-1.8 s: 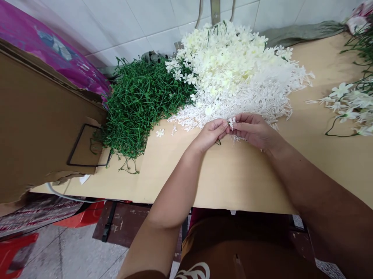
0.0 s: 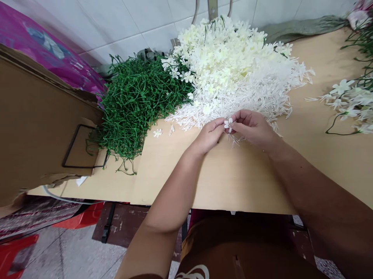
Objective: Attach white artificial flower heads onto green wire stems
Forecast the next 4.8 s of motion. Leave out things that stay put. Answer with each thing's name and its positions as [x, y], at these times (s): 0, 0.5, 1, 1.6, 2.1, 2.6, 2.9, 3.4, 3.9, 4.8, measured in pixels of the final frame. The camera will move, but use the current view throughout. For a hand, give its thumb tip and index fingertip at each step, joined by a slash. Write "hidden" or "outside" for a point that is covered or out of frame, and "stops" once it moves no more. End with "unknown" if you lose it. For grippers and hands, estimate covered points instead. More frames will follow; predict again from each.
green wire stem: hidden hidden hidden hidden hidden [227, 125] [222, 142] [217, 147] stops
right hand: [223, 126]/[231, 125] [222, 128]/[231, 123] [224, 125]/[231, 122] [226, 126]/[228, 120] [229, 125]/[229, 128] [229, 123]/[237, 127] [233, 123]/[239, 129] [230, 126]/[235, 130] [224, 131]/[232, 132] [222, 129]/[230, 133]

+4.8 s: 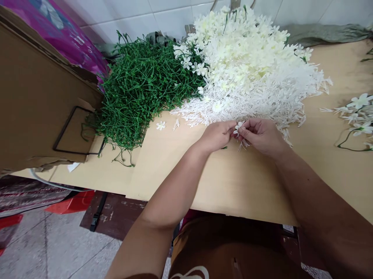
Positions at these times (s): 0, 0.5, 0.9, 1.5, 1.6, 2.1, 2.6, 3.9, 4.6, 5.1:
green wire stem: [224, 146] [223, 147] [225, 146] [227, 146] [226, 146] hidden hidden [250, 137] stops
white flower head: [238, 128] [240, 125] [242, 123] [244, 126] [245, 125] [243, 129] [242, 129] [226, 127] [226, 127] hidden
white flower head: [161, 126] [161, 126] [161, 126] [161, 126] [161, 126] [161, 126] [161, 126] [162, 125] [189, 107] [235, 125]
left hand: [234, 131]/[234, 138] [240, 123]/[234, 136] [241, 122]/[238, 133] [238, 127]/[240, 136] [238, 127]/[240, 136] [234, 132]/[240, 139] [233, 132]/[235, 138] [156, 125]/[157, 122] [193, 110]/[186, 111] [237, 128]/[230, 127]
right hand: [232, 130]/[240, 135] [237, 128]/[245, 132] [242, 127]/[245, 131] [242, 128]/[243, 132] [243, 128]/[243, 133] [239, 133]/[243, 137] [233, 133]/[241, 138] [249, 132]/[245, 134] [254, 120]/[248, 119] [243, 123]/[238, 119]

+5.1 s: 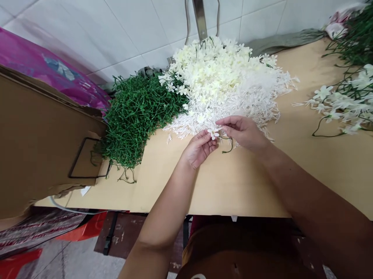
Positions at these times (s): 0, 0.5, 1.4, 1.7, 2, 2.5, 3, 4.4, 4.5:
white flower head: [214, 132] [216, 133] [217, 134] [218, 134] [220, 143] [219, 142] [213, 136] stops
left hand: [215, 134]/[211, 134] [216, 132]/[212, 135] [220, 133]/[215, 136] [219, 131]/[216, 135] [218, 138]/[215, 137] [223, 147]/[220, 144] [216, 137]/[210, 135] stops
right hand: [220, 129]/[216, 126] [221, 135]/[218, 137] [222, 131]/[220, 135] [222, 132]/[221, 134] [224, 127]/[226, 129] [221, 131]/[224, 133] [218, 137]/[218, 139] [210, 135]/[220, 133] [209, 136]/[219, 134]

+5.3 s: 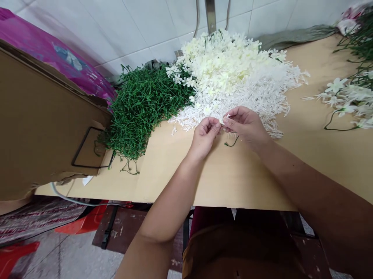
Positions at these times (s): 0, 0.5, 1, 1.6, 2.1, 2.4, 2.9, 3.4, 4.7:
green wire stem: [237, 139] [237, 139] [237, 139] [237, 134] [223, 130] [203, 120] [183, 127] [219, 149] [216, 150]
white flower head: hidden hidden hidden hidden hidden [211, 115] [205, 112] [238, 161] [230, 159]
white flower head: [221, 122] [222, 126] [222, 126] [235, 115] [227, 123] [229, 121] [228, 122] [230, 120] [224, 126]
left hand: [226, 120]/[219, 126] [220, 126]/[217, 130] [221, 127]/[218, 131] [228, 148]/[228, 146] [223, 124]/[213, 126] [199, 109]/[193, 115] [166, 111]/[165, 115] [229, 126]/[223, 137] [225, 120]/[218, 135]
right hand: [218, 122]/[228, 119] [223, 125]/[228, 126] [219, 129]/[223, 125] [226, 120]/[235, 120] [221, 125]/[229, 125] [223, 123]/[230, 122] [224, 123]/[230, 122] [230, 121]/[235, 121] [217, 132]/[226, 129]

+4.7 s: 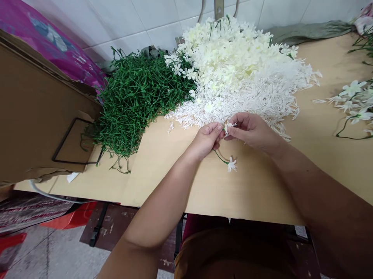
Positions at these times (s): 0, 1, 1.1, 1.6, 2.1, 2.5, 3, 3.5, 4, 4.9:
green wire stem: [218, 154] [217, 156] [217, 157] [218, 155] [215, 153] [217, 151] [217, 154] [226, 130] hidden hidden
white flower head: [232, 164] [231, 168] [231, 168] [231, 168] [227, 165] [230, 162] [230, 163] [239, 156] hidden hidden
white flower head: [228, 127] [229, 134] [228, 135] [230, 131] [228, 130] [228, 128] [225, 136] [248, 115] hidden hidden
left hand: [230, 120]/[221, 136] [232, 129]/[222, 141] [232, 130]/[222, 142] [232, 125]/[223, 139] [230, 128]/[223, 138] [231, 128]/[224, 137] [238, 136]/[226, 144] [224, 120]/[222, 131] [227, 125]/[226, 134] [222, 123]/[223, 129]
right hand: [220, 134]/[230, 130] [222, 140]/[232, 137] [222, 140]/[232, 138] [223, 138]/[230, 135] [223, 133]/[229, 134] [223, 132]/[230, 134] [221, 143]/[228, 140] [240, 115]/[257, 119] unknown

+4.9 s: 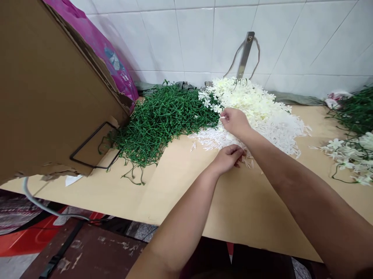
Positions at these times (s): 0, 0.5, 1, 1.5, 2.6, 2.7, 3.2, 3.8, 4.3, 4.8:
white flower head: [222, 118] [247, 149] [246, 150] [245, 150] [245, 149] [243, 150] [242, 146] [229, 180] [229, 186] [236, 169]
white plastic stamen: hidden hidden hidden hidden hidden hidden [240, 156] [248, 148] [251, 151] [247, 153]
left hand: [243, 150]/[244, 155] [254, 150]/[245, 150] [250, 148]/[242, 151] [249, 151]/[244, 153] [255, 149]/[245, 148] [252, 147]/[242, 148] [246, 143]/[241, 145] [247, 144]/[243, 147] [238, 187]/[231, 180] [241, 172]/[233, 169]
right hand: [223, 121]/[221, 120] [245, 152]/[249, 150] [247, 153]/[249, 151] [246, 151]/[249, 153] [246, 149]/[249, 153] [246, 149]/[248, 154] [244, 155]/[241, 159] [246, 148]/[249, 151] [245, 152]/[253, 153] [244, 155]/[247, 154]

